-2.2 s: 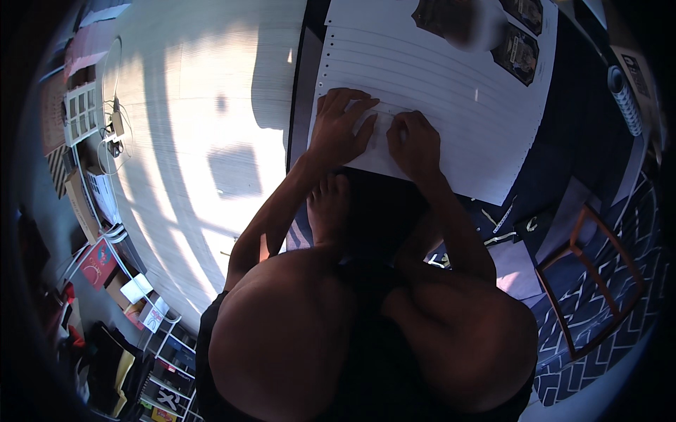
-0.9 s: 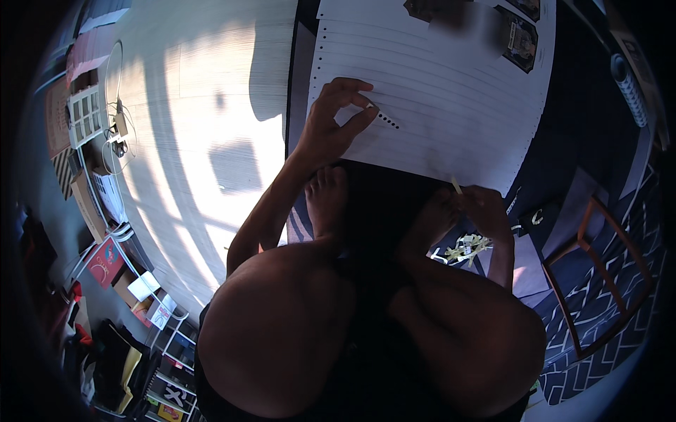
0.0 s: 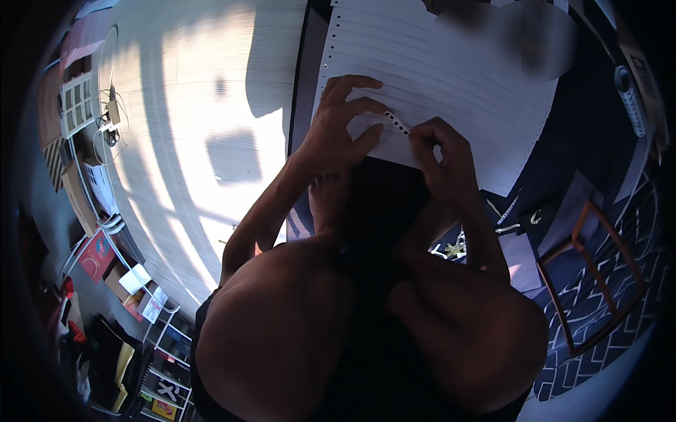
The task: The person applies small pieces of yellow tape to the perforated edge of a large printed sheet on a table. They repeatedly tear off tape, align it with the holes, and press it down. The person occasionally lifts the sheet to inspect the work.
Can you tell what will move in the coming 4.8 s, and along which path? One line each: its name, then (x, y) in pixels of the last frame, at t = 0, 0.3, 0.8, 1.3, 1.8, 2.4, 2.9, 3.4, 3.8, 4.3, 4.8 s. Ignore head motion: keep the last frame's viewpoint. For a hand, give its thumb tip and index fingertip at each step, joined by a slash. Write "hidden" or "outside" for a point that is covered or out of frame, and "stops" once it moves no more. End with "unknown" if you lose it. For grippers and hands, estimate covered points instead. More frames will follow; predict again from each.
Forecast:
short perforated tape strip: (397, 122) (359, 104) (339, 94) (336, 90) (338, 92) (333, 101) (334, 98) (332, 111) (326, 117) (329, 118) (334, 125)
left hand: (371, 128)/(382, 111) (340, 117)/(344, 93) (311, 113)/(309, 91) (324, 111)/(320, 87) (327, 109)/(328, 88) (322, 117)/(323, 96) (320, 119)/(319, 97) (321, 127)/(322, 108) (319, 128)/(317, 108) (321, 138)/(321, 119) (317, 137)/(309, 116)
right hand: (414, 139)/(412, 137) (379, 113)/(380, 111) (353, 98)/(358, 102) (348, 94)/(353, 98) (348, 94)/(354, 97) (339, 101)/(344, 104) (345, 97)/(350, 101) (334, 110)/(341, 112) (332, 114)/(337, 117) (331, 120)/(337, 121) (338, 130)/(337, 125)

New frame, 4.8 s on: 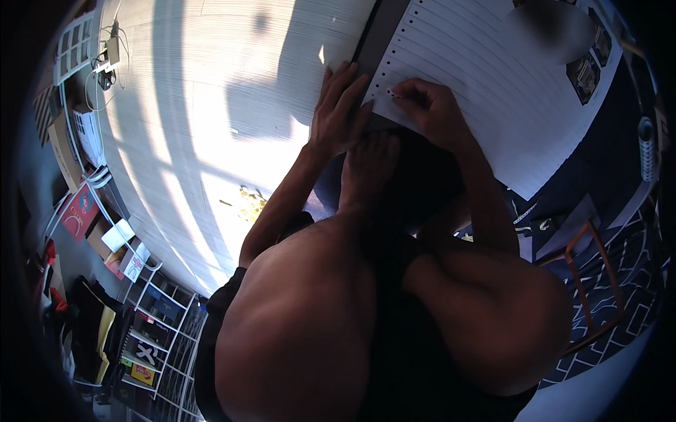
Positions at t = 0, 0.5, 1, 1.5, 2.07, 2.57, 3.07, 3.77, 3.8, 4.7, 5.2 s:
short perforated tape strip: (392, 94) (386, 111) (378, 115) (378, 113) (378, 102) (380, 99) (373, 107) hidden hidden (422, 88) (566, 136)
left hand: (368, 103)/(366, 78) (377, 109)/(374, 104) (371, 120)/(368, 113) (368, 124)/(366, 111) (359, 123)/(357, 95) (367, 122)/(374, 97) (359, 127)/(360, 100) (358, 128)/(356, 103) (357, 128)/(354, 104) (368, 126)/(365, 100) (358, 126)/(363, 92)
right hand: (397, 101)/(394, 95) (388, 116)/(383, 109) (383, 129)/(376, 113) (388, 119)/(386, 111) (385, 101)/(386, 104) (385, 99)/(387, 102) (377, 105)/(380, 108) (382, 104)/(383, 106) (379, 104)/(381, 105) (426, 92)/(427, 91) (566, 147)/(564, 138)

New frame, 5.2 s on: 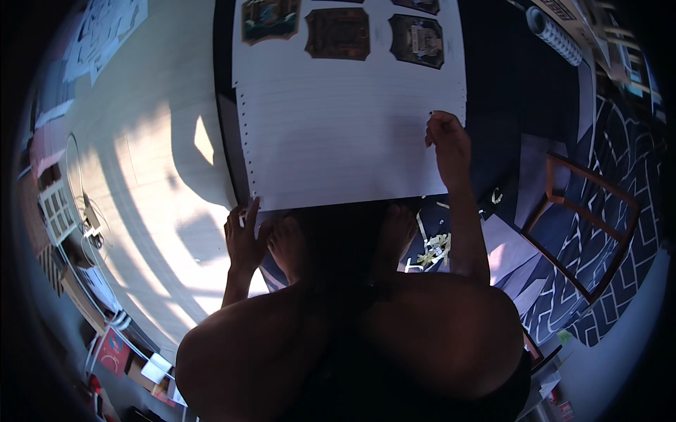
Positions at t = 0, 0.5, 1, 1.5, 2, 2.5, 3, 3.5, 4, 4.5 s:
short perforated tape strip: (431, 113) (467, 84) (461, 81) (462, 82) (479, 88) (460, 109) (448, 111) (449, 113) (459, 82) (453, 81)
left hand: (268, 224)/(256, 198) (235, 134)/(227, 115) (219, 77)/(210, 82) (226, 74)/(214, 78) (301, 57)/(284, 43) (454, 113)/(456, 106) (438, 124)/(446, 111) (440, 125)/(446, 111) (440, 102)/(445, 79) (441, 102)/(446, 78)
right hand: (437, 122)/(431, 116) (463, 103)/(468, 88) (462, 106)/(464, 84) (457, 104)/(462, 85) (474, 106)/(476, 90) (455, 135)/(459, 111) (452, 118)/(450, 113) (452, 120)/(450, 119) (465, 87)/(462, 85) (457, 87)/(455, 85)

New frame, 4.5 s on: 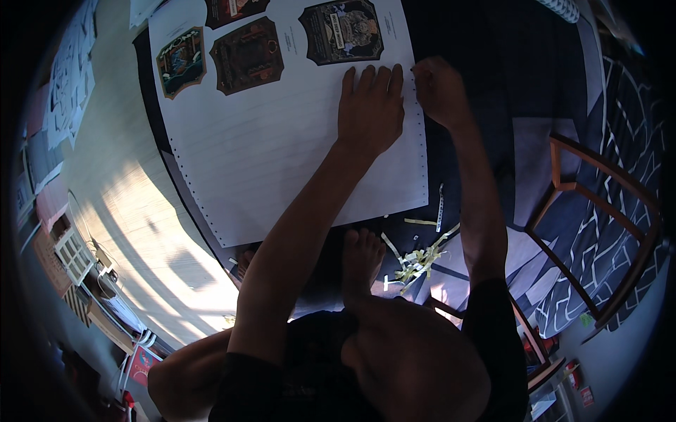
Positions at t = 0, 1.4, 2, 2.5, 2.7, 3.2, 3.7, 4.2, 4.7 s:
long perforated tape strip with yellow backing: (440, 209) (438, 204) (432, 213) (402, 204) (401, 192) (377, 173) (366, 185) (387, 198) (387, 198)
left hand: (397, 100)/(398, 68) (410, 96)/(407, 66) (408, 157)/(403, 129) (388, 194)/(391, 189) (382, 187)/(384, 181) (349, 176)/(348, 171) (374, 190)/(373, 182) (376, 205)/(385, 200) (378, 206)/(383, 201)
right hand: (420, 74)/(416, 72) (437, 206)/(443, 208) (424, 217)/(424, 218) (401, 209)/(402, 201) (410, 197)/(411, 189) (407, 175)/(407, 162) (382, 210)/(385, 205) (399, 197)/(394, 191) (395, 196)/(390, 194)

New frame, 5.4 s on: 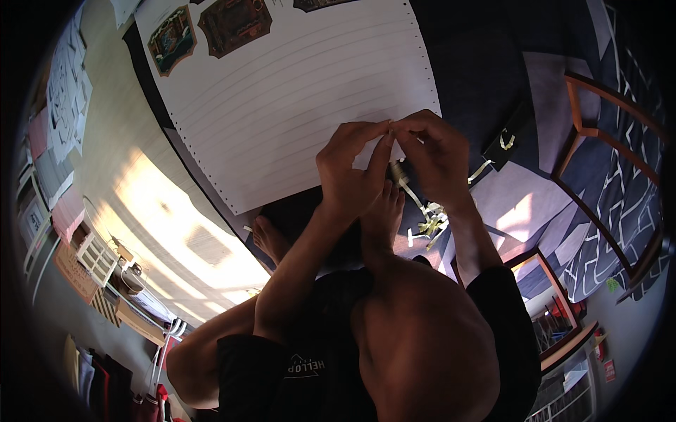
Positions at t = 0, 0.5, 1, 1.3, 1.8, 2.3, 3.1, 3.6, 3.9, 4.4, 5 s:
long perforated tape strip with yellow backing: (392, 129) (392, 134) (394, 135) (394, 135) (395, 132) (393, 130) (389, 127) (390, 128) (389, 127) (376, 126) (396, 119)
left hand: (386, 136)/(386, 124) (383, 141)/(388, 130) (382, 144)/(390, 133) (383, 144)/(391, 133) (381, 142)/(389, 130) (378, 139)/(387, 129) (377, 141)/(384, 126) (378, 139)/(387, 126) (378, 139)/(384, 126) (363, 112)/(366, 116) (379, 152)/(326, 45)
right hand: (397, 134)/(395, 127) (398, 139)/(393, 138) (400, 141)/(394, 138) (402, 142)/(394, 138) (403, 138)/(394, 136) (400, 134)/(389, 134) (395, 137)/(386, 135) (396, 135)/(386, 134) (396, 135)/(386, 135) (394, 140)/(390, 139) (441, 144)/(447, 128)

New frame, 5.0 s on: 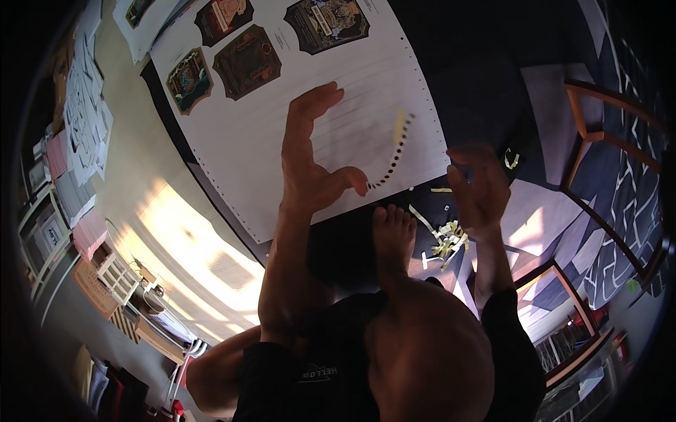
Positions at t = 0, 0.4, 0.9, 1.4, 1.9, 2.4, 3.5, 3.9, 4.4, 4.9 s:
long perforated tape strip with yellow backing: (396, 158) (342, 220) (344, 219) (416, 137) (425, 69) (422, 64) (430, 63) (443, 59) (431, 72) (426, 74)
left hand: (382, 190)/(331, 92) (342, 222)/(315, 86) (339, 226)/(321, 85) (380, 162)/(330, 61) (397, 72)/(392, 50) (399, 71)/(398, 45) (398, 68)/(403, 48) (400, 68)/(404, 48) (399, 78)/(397, 46) (399, 81)/(407, 53)
right hand: (442, 175)/(446, 159) (384, 211)/(361, 202) (362, 215)/(350, 205) (432, 164)/(435, 161) (435, 80)/(430, 82) (434, 78)/(429, 81) (440, 68)/(437, 75) (451, 66)/(449, 71) (440, 82)/(435, 84) (434, 84)/(431, 87)

